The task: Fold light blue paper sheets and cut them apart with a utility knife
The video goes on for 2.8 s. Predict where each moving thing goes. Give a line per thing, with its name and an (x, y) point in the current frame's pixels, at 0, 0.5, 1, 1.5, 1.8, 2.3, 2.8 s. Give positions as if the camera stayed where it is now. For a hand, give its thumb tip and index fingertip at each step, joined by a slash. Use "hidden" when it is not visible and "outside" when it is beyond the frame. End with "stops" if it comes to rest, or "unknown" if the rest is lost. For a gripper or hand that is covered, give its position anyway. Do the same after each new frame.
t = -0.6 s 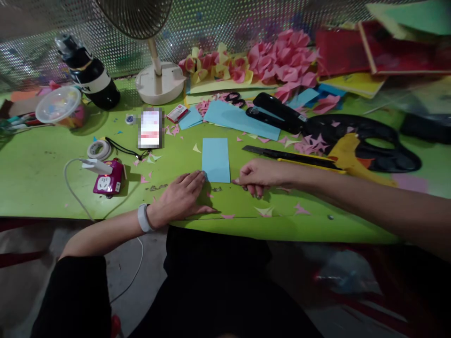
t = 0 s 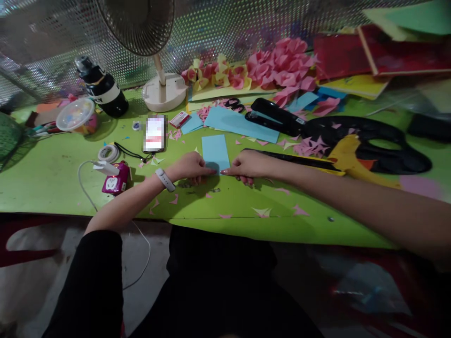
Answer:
yellow and black utility knife: (296, 162) (296, 162) (289, 158) (272, 153) (274, 155) (277, 169) (276, 174)
left hand: (219, 173)/(201, 180) (203, 178)/(185, 180) (213, 171)/(209, 159) (214, 173)/(213, 153) (214, 171)/(213, 153) (214, 172)/(224, 158) (214, 168)/(225, 159)
right hand: (214, 176)/(235, 178) (213, 176)/(236, 180) (279, 161)/(281, 154) (270, 154)/(260, 148) (271, 156)/(263, 153) (269, 172)/(257, 167) (274, 178)/(259, 171)

